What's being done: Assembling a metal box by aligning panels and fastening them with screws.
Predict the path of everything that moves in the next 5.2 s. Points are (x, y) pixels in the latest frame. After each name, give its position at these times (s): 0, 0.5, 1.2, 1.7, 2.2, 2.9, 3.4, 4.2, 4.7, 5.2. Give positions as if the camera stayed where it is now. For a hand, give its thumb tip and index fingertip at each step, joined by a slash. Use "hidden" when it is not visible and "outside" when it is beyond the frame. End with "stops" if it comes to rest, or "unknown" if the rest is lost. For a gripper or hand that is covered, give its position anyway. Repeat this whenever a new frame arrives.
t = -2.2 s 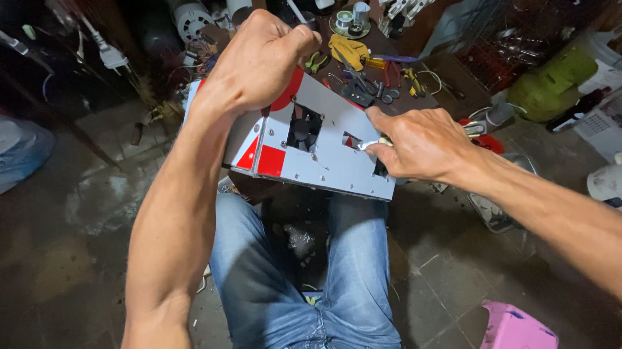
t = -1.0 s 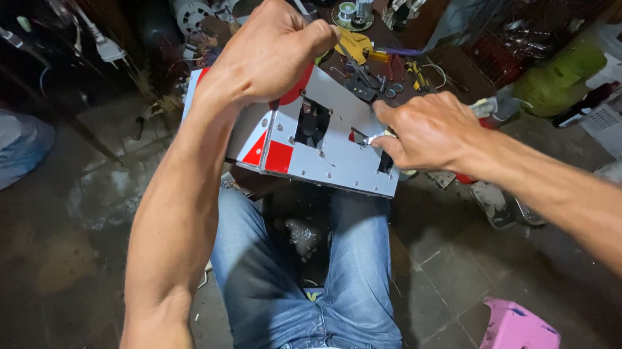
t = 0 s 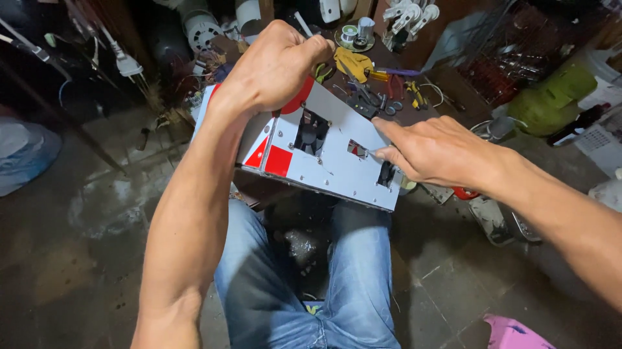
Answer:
white metal box with red and blue graphics: (301, 141) (298, 139) (306, 148) (310, 148) (307, 151) stops
yellow utility knife: (377, 153) (422, 149) (435, 177) (394, 177) (392, 184) (391, 183) (386, 181) (388, 186) stops
left hand: (329, 44)/(283, 67) (346, 45)/(304, 54) (385, 63)/(358, 69) (395, 61)/(365, 74) (391, 61)/(357, 80) (388, 60)/(357, 84) (388, 62)/(358, 82) (394, 64)/(361, 81) (393, 71)/(381, 91) (398, 74)/(364, 85)
right hand: (380, 159)/(379, 123) (406, 150)/(399, 151) (416, 176)/(405, 174) (393, 183)/(403, 182) (397, 191)/(410, 199) (388, 189)/(404, 177) (386, 182)/(398, 179) (388, 189)/(407, 182) (392, 187)/(412, 187) (391, 189)/(413, 182)

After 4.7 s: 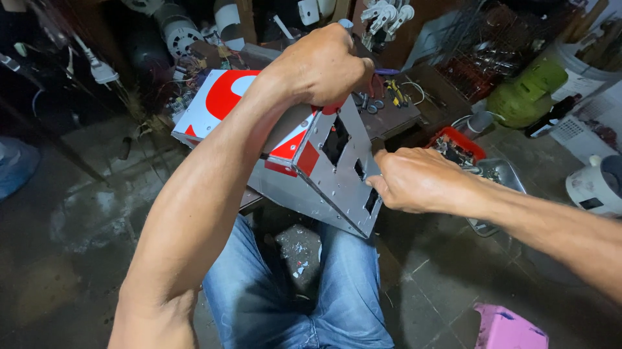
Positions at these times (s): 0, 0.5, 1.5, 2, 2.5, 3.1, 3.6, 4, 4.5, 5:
yellow utility knife: (369, 180) (371, 179) (373, 170) (369, 164) (402, 156) (423, 167) (407, 158) (404, 159) (406, 173) (404, 170)
left hand: (365, 68)/(355, 88) (370, 71)/(339, 83) (356, 61)/(334, 77) (352, 59)/(326, 79) (358, 56)/(331, 72) (367, 64)/(347, 75) (360, 60)/(332, 72) (350, 64)/(323, 69) (353, 67)/(333, 76) (352, 65)/(337, 74)
right hand: (373, 182)/(392, 180) (372, 183)/(394, 176) (366, 178)/(383, 168) (381, 172)/(380, 164) (399, 172)/(385, 171) (405, 179)/(391, 176) (403, 173)/(388, 169) (396, 174)/(385, 171) stops

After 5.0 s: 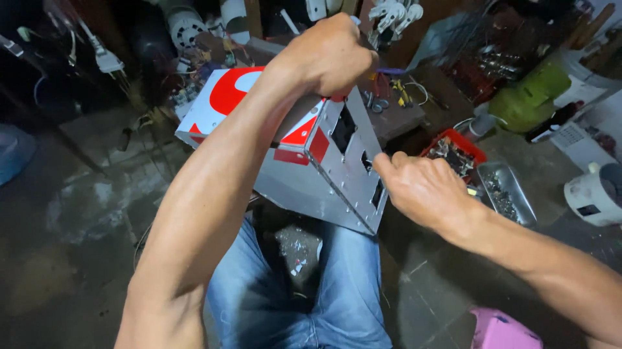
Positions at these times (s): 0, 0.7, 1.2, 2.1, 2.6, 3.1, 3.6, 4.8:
white metal box with red and blue graphics: (289, 144) (295, 146) (298, 145) (294, 145) (292, 146) (293, 147) (296, 152) (301, 152)
yellow utility knife: (413, 173) (395, 176) (382, 178) (380, 173) (376, 172) (378, 177) (413, 165) (455, 219)
left hand: (367, 63)/(350, 72) (389, 77)/(366, 85) (374, 66)/(352, 74) (372, 62)/(343, 78) (365, 64)/(340, 78) (370, 65)/(345, 81) (369, 83)/(328, 102) (442, 123)/(386, 144)
right hand: (406, 173)/(394, 170) (408, 175)/(400, 178) (392, 191)/(384, 174) (379, 180)/(386, 164) (378, 179)/(379, 151) (379, 185)/(398, 188) (413, 168)/(406, 171) (435, 227)/(432, 248)

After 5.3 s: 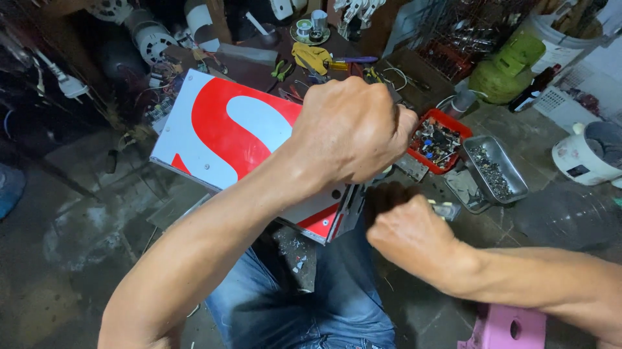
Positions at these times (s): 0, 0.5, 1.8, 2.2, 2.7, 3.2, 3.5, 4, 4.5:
white metal box with red and blue graphics: (260, 150) (265, 172) (278, 224) (278, 224) (278, 225) (276, 225) (277, 226) (277, 227) (262, 218)
yellow utility knife: (432, 207) (417, 190) (357, 268) (355, 268) (346, 269) (355, 256) (339, 266) (344, 278) (393, 232)
left hand: (404, 106)/(362, 137) (355, 242)/(311, 250) outside outside outside outside outside outside (227, 288)/(217, 304)
right hand: (387, 222)/(398, 246) (399, 209)/(391, 206) (372, 266)/(351, 264) (376, 262)/(343, 268) (381, 256)/(343, 270) (344, 275)/(339, 264) (341, 275)/(340, 262) (357, 291)/(337, 281) (380, 236)/(373, 227)

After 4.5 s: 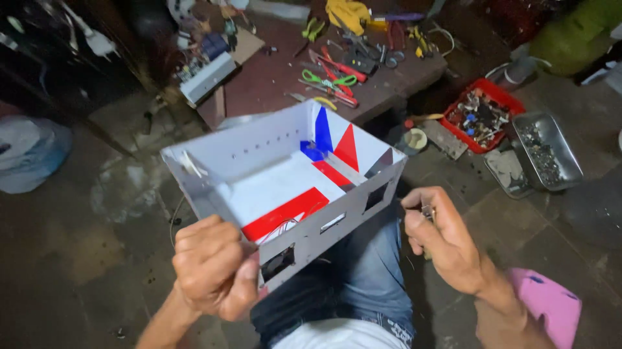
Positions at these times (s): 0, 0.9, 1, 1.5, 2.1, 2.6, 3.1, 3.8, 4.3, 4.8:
white metal box with red and blue graphics: (287, 189) (394, 115) (404, 111) (420, 113) (373, 106) (375, 107) (377, 117) (381, 117) stops
yellow utility knife: (427, 213) (492, 142) (498, 155) (522, 177) (430, 212) (377, 210) (368, 209) (372, 208) (373, 210) (378, 211)
left hand: (249, 259)/(238, 273) (360, 233)/(322, 234) (369, 238)/(330, 235) (356, 256)/(329, 219) (343, 203)/(348, 211) (336, 200)/(339, 207) (340, 201)/(342, 214) (348, 207)/(346, 218) (351, 210)/(350, 220) (355, 213)/(353, 223)
right hand: (412, 217)/(405, 207) (445, 131)/(464, 158) (450, 147)/(459, 152) (484, 156)/(486, 146) (428, 216)/(419, 208) (367, 224)/(375, 226) (358, 222)/(371, 233) (362, 224)/(374, 236) (368, 227)/(378, 237) (377, 226)/(383, 241)

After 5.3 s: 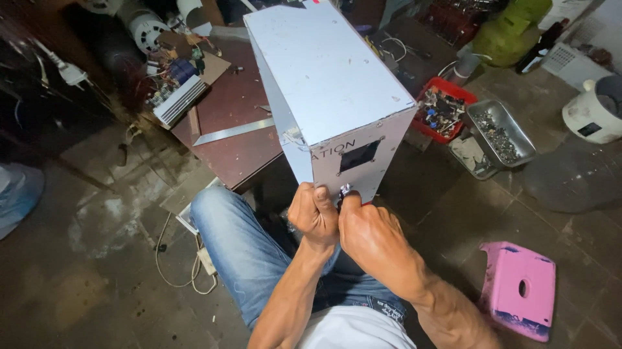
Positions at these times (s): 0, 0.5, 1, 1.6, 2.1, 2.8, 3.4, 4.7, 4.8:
white metal box with red and blue graphics: (330, 110) (330, 109) (329, 111) (332, 110) (338, 111) (309, 113) (324, 114) (305, 113) (303, 112)
left hand: (321, 193)/(324, 201) (320, 194)/(324, 205) (318, 191)/(327, 205) (323, 192)/(331, 206) (330, 194)/(336, 207) (308, 189)/(320, 200) (324, 194)/(331, 207) (297, 188)/(313, 202) (294, 189)/(310, 204)
right hand: (349, 208)/(354, 218) (351, 209)/(355, 219) (350, 214)/(357, 203) (351, 215)/(361, 208) (352, 217)/(364, 227) (334, 208)/(346, 214) (352, 216)/(357, 213) (336, 213)/(346, 221) (339, 210)/(349, 221)

